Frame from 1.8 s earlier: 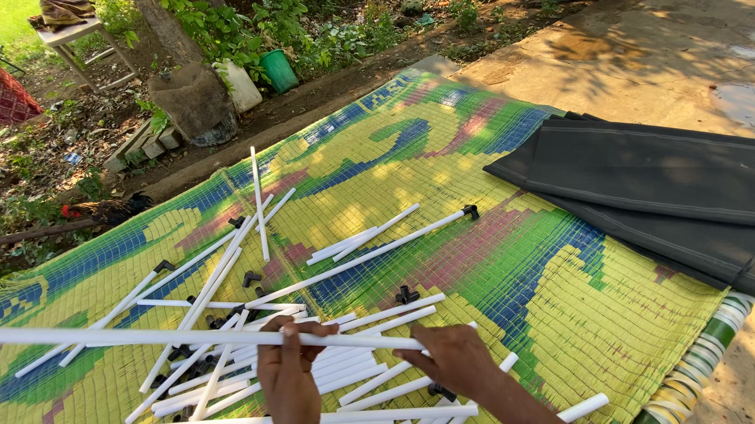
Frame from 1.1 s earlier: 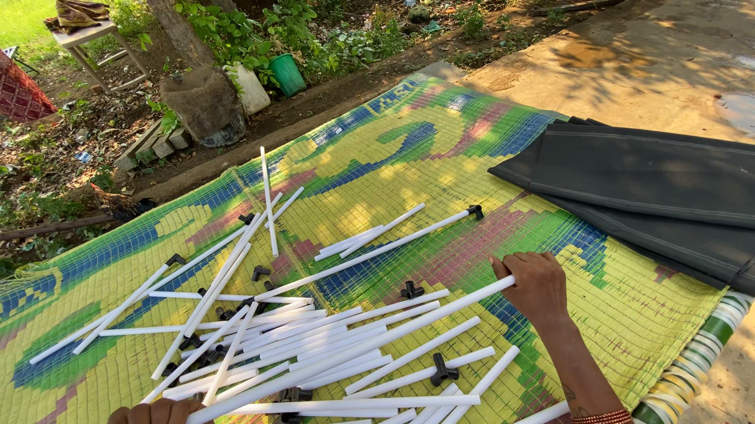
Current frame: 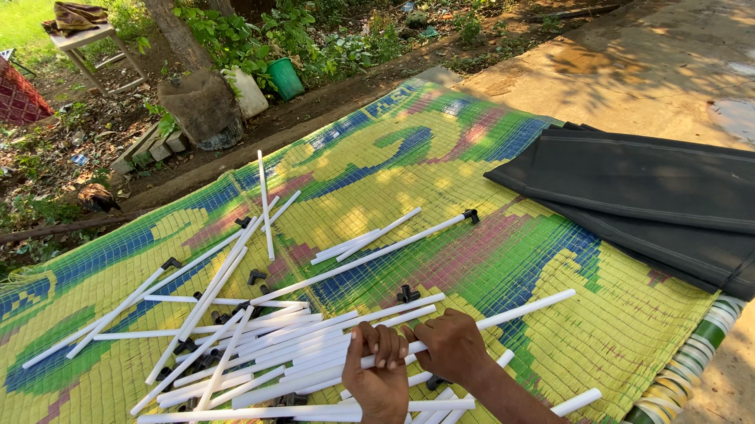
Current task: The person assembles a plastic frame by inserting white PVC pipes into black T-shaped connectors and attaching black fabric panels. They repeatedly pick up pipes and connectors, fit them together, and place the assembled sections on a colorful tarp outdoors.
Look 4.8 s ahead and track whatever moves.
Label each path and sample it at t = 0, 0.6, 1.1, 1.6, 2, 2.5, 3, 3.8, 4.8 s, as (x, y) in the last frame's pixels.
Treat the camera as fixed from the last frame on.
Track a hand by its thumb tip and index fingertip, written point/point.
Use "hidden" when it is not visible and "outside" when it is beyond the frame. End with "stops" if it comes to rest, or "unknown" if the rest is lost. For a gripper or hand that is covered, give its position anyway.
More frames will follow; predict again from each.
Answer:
long white PVC pipe: (409, 349) (368, 353) (340, 359) (532, 182) (525, 216) (527, 235) stops
black fabric panel: (645, 177) (645, 177) (645, 177) (645, 177) (645, 177) (645, 177) (645, 177) (647, 179) (402, 243)
left hand: (352, 326)/(369, 352) (281, 343)/(309, 386) (248, 349)/(272, 391) (271, 330)/(242, 308) (263, 322)/(257, 309) (338, 382)/(324, 360) (346, 384)/(327, 363) (339, 377)/(323, 358) (339, 348)/(295, 309)
right hand: (410, 335)/(428, 345) (452, 278)/(472, 299) (495, 253)/(516, 278) (574, 256)/(585, 264) (558, 274)/(577, 273) (416, 330)/(415, 312) (420, 330)/(418, 304) (625, 240)/(625, 232) (372, 362)/(365, 319)

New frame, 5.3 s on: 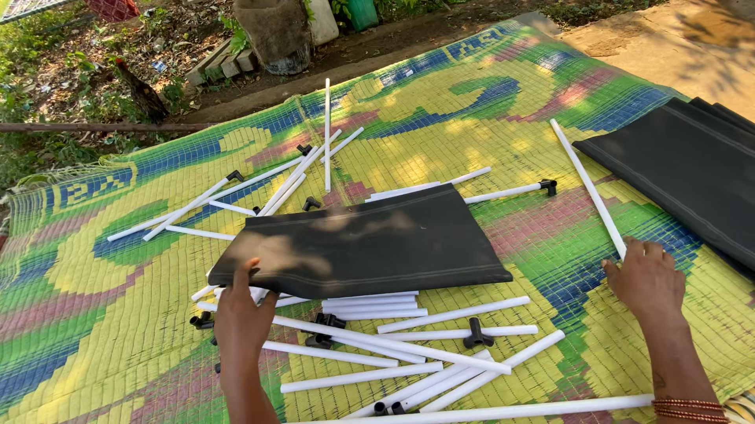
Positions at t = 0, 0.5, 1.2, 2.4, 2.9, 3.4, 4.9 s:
long white PVC pipe: (596, 200) (591, 140) (537, 246) (544, 229) (535, 234) (548, 244) (512, 294)
black fabric panel: (366, 245) (349, 255) (339, 241) (324, 238) (318, 238) (326, 240) (329, 262)
left hand: (275, 296)/(252, 261) (400, 307)/(388, 275) (392, 290)/(389, 273) (332, 275)/(334, 267) (331, 274)/(333, 265) (337, 275)/(339, 266) (445, 307)/(445, 292)
right hand: (605, 258)/(629, 233) (622, 234)/(630, 228) (597, 242)/(596, 241) (666, 239)/(653, 245) (658, 240)/(642, 241) (654, 243)/(639, 238) (522, 296)/(500, 279)

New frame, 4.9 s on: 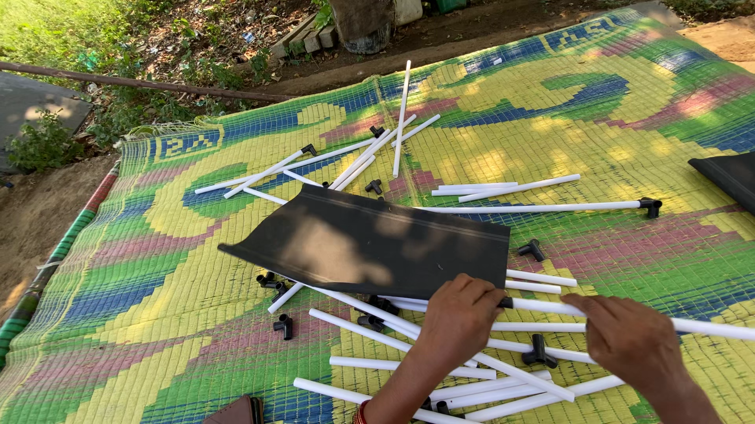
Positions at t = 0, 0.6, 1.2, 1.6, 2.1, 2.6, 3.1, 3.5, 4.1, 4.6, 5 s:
long white PVC pipe: (578, 311) (518, 292) (396, 295) (396, 306) (388, 303) (380, 310) (374, 306) stops
long white PVC pipe: (442, 418) (442, 418) (442, 418) (442, 418) (442, 418) (442, 418) (442, 418) (515, 415) (436, 301) (664, 248) (706, 265)
black fabric panel: (383, 245) (376, 241) (399, 248) (403, 250) (397, 250) stops
left hand: (498, 310)/(501, 295) (486, 296)/(491, 281) (509, 315)/(520, 306) (518, 326)/(529, 315) (506, 324)/(517, 313) (501, 346)/(505, 334) (519, 391)/(509, 377) outside/(507, 416) (485, 322)/(508, 303) (480, 348)/(490, 311) (466, 353)/(473, 310)
right hand: (588, 314)/(564, 292) (709, 265)/(692, 232) (564, 295)/(549, 258) (537, 305)/(523, 276) (543, 325)/(546, 338) (623, 286)/(632, 280) (617, 314)/(632, 319) (645, 298)/(650, 300) (507, 340)/(517, 315) outside outside

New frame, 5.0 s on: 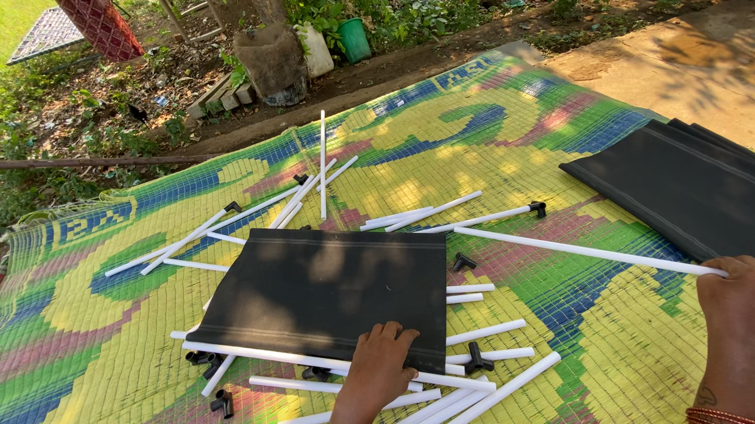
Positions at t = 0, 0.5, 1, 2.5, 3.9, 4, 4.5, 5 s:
long white PVC pipe: (592, 252) (585, 256) (612, 263) (575, 247) (552, 253) (547, 252) (559, 258) (512, 268)
black fabric panel: (333, 292) (333, 292) (333, 292) (331, 296) (335, 315) (334, 316) (342, 314) (327, 311)
left hand: (414, 380)/(414, 334) (415, 378)/(412, 337) (416, 373)/(417, 358) (428, 392)/(418, 376) (364, 278)/(366, 265) (369, 281)/(370, 267) (398, 291)/(395, 279) (453, 278)/(450, 263)
right hand: (714, 281)/(702, 264) (710, 281)/(694, 279) (691, 274)/(678, 277) (641, 262)/(653, 258) (675, 241)/(678, 239) (671, 243)/(676, 241) (654, 245)/(663, 241) (547, 271)/(557, 255)

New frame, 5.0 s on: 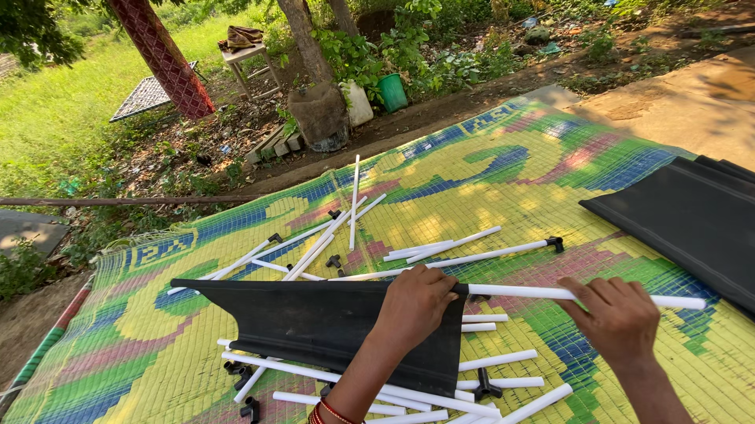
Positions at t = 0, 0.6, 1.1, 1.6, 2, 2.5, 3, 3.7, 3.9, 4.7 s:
long white PVC pipe: (344, 367) (358, 353) (379, 361) (401, 349) (404, 349) (409, 349) (406, 351) (406, 351) (405, 351) (393, 340)
long white PVC pipe: (519, 292) (496, 304) (435, 292) (435, 285) (434, 284) (433, 277) (441, 284) (436, 277) (435, 278) (452, 244)
black fabric panel: (342, 324) (357, 327) (372, 318) (397, 307) (403, 307) (419, 312) (420, 316) (418, 311) (418, 312) (429, 291)
left hand: (456, 298)/(453, 284) (480, 313)/(480, 297) (510, 315)/(511, 304) (537, 323)/(542, 316) (540, 321)/(547, 319) (521, 320)/(514, 291) (447, 383)/(442, 348) (437, 378)/(433, 350) (436, 380)/(432, 353) (407, 360)/(408, 341)
right hand: (554, 296)/(563, 280) (657, 255)/(636, 236) (641, 252)/(595, 251) (603, 258)/(564, 271) (595, 259)/(557, 278) (523, 310)/(530, 312) (517, 331)/(531, 318) (509, 330)/(521, 317) (509, 328)/(523, 311) (537, 301)/(553, 293)

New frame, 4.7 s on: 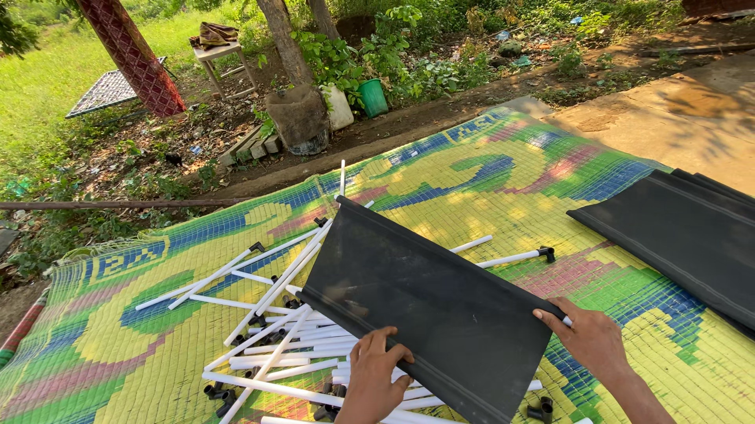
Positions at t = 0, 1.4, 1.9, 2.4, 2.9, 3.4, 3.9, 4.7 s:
long white PVC pipe: (389, 359) (340, 290) (382, 318) (363, 301) (384, 282) (500, 237) (517, 234) (517, 234)
long white PVC pipe: (452, 258) (466, 202) (461, 227) (477, 228) (495, 229) (630, 242) (654, 251) (654, 251)
black fabric panel: (427, 306) (399, 241) (423, 266) (422, 261) (440, 256) (566, 242) (583, 237) (583, 237)
black plastic connector: (540, 411) (540, 411) (540, 411) (540, 411) (540, 411) (540, 411) (540, 411) (517, 404)
left hand: (407, 382)/(409, 362) (393, 337)/(345, 300) (427, 354)/(387, 321) (398, 361)/(376, 306) (424, 368)/(409, 319) (431, 359)/(428, 334) (401, 364)/(395, 338) (431, 399)/(426, 365)
right hand: (536, 316)/(550, 306) (539, 305)/(535, 306) (529, 312)/(525, 326) (530, 305)/(528, 313) (545, 300)/(542, 305) (649, 292)/(660, 306) (626, 298)/(647, 278) (529, 418)/(538, 388)

